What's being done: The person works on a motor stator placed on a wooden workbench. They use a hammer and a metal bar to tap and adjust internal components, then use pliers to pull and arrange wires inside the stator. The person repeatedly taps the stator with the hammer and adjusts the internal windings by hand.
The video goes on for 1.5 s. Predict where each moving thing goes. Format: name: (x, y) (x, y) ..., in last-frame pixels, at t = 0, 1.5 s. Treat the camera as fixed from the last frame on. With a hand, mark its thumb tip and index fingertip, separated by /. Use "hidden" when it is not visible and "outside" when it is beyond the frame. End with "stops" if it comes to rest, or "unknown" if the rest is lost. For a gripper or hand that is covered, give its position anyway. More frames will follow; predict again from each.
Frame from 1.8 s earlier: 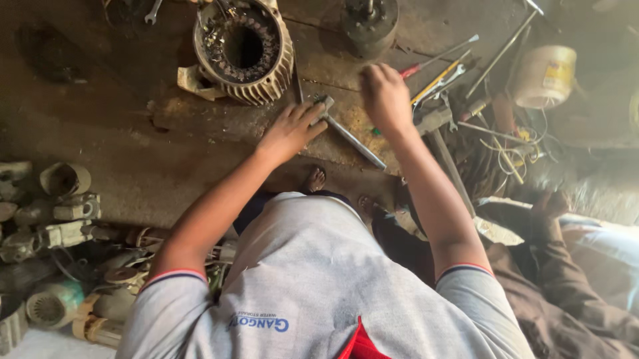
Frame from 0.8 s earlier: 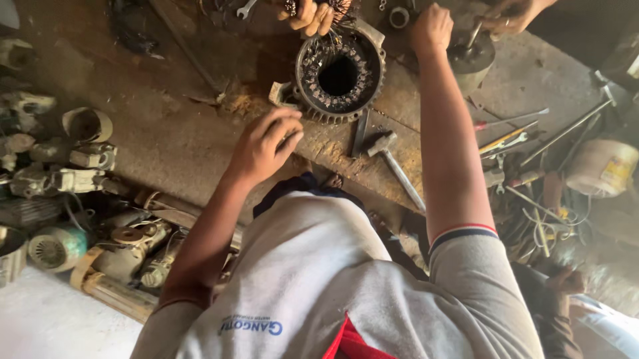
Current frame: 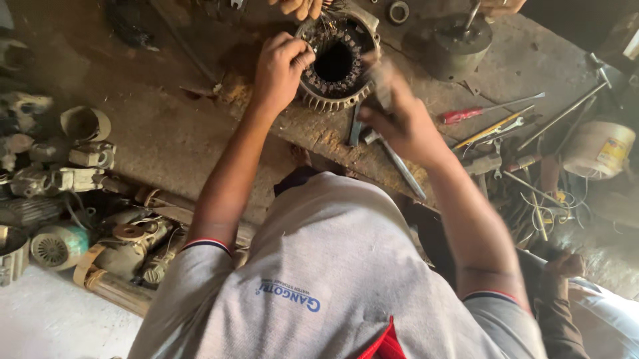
dark-handled pliers: (380, 85) (343, 29)
bunch of scrap winding wire: (319, 36) (306, 35)
left hand: (314, 50)/(305, 48) (298, 44)/(291, 45)
right hand: (374, 100)/(385, 66) (333, 68)/(326, 44)

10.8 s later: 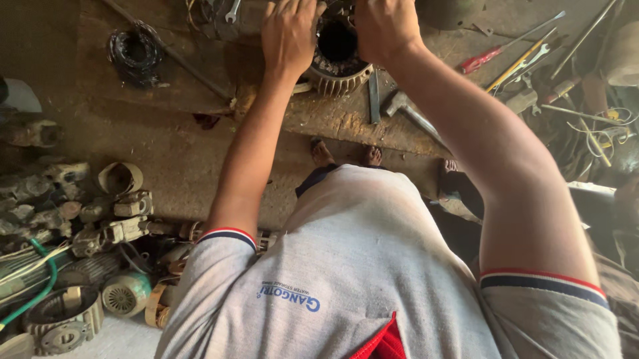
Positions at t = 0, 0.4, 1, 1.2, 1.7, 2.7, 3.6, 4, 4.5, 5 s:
ribbed motor stator: (337, 45) (338, 50) (341, 47) (341, 47) (341, 47) (341, 47) (341, 47) (363, 51) (356, 52) (356, 52)
dark-handled pliers: hidden hidden (371, 29) (397, 29) (403, 46) (415, 80) (442, 114) (487, 108) (512, 92) (508, 86)
flat dark metal bar: (374, 97) (374, 97) (374, 97) (374, 97) (374, 97) (374, 97) (374, 97) (374, 97) (389, 76) (408, 69)
bunch of scrap winding wire: (323, 10) (320, 12) (318, 3) (319, 2) outside (172, 55) hidden hidden hidden hidden
left hand: (320, 3)/outside (316, 11)/(308, 14) outside/(304, 4) (323, 8)/(312, 11) (314, 5)/(303, 8) (187, 66)/(181, 65) (329, 81)/(325, 70) (386, 60)/(377, 48) (424, 124)/(412, 99) (440, 104)/(448, 89)
right hand: (371, 31)/(374, 12) (375, 17)/outside (381, 42)/(387, 46) (399, 52)/(397, 52) (366, 33)/(372, 33) (422, 93)/(432, 94) (422, 136)/(442, 121) (470, 127)/(485, 116) (486, 115)/(502, 102) (491, 115)/(502, 97)

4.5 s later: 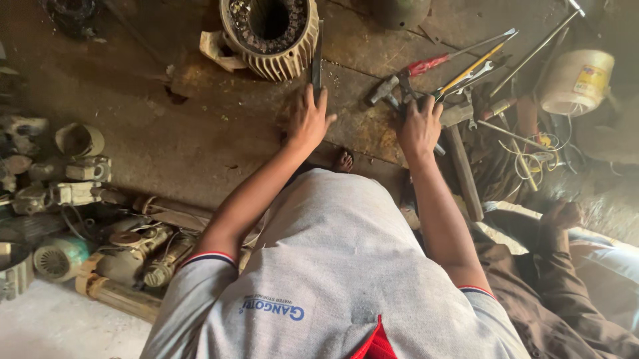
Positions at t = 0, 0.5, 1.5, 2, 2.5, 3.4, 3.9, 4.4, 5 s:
ribbed motor stator: (272, 30) (272, 30) (256, 7) outside outside (264, 31) outside outside (242, 43)
dark-handled pliers: (410, 95) (407, 89) (383, 79) hidden hidden hidden hidden hidden hidden
flat dark metal bar: (316, 64) (338, 61) (314, 85) stops
left hand: (335, 114)/(323, 87) (358, 99)/(364, 85) outside unknown
right hand: (395, 116)/(409, 106) (400, 117)/(410, 101) outside outside outside (279, 64)/(289, 18) (258, 9)/outside (264, 8)/outside (266, 85)/(277, 35)

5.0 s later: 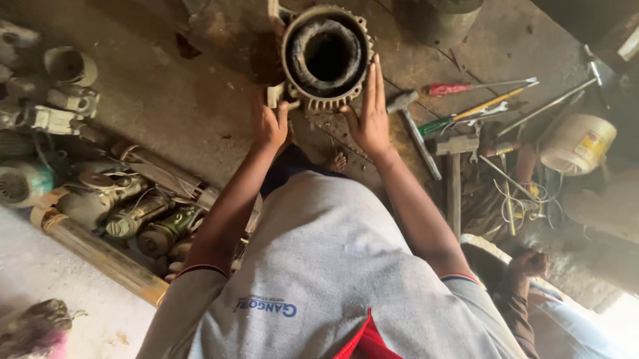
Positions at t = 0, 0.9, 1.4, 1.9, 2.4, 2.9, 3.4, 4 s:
ribbed motor stator: (326, 58) (313, 76) (303, 75) (312, 80) (308, 81) (318, 78) (319, 74) (319, 82)
small metal-handled hammer: (413, 130) (399, 139) (333, 117) (338, 99) (303, 71) (291, 82) (315, 100) (419, 170)
left hand: (287, 106)/(266, 88) (278, 71)/(267, 47) (266, 71)/(264, 50) (276, 68)/(275, 53) (275, 68)/(273, 50) (269, 65)/(270, 44) (272, 67)/(272, 47) (282, 68)/(278, 48)
right hand: (341, 111)/(375, 71) (406, 146)/(409, 133) (349, 133)/(358, 97) (375, 121)/(383, 86) (342, 100)/(340, 75) (322, 129)/(326, 93) (341, 152)/(347, 123) (405, 186)/(431, 163)

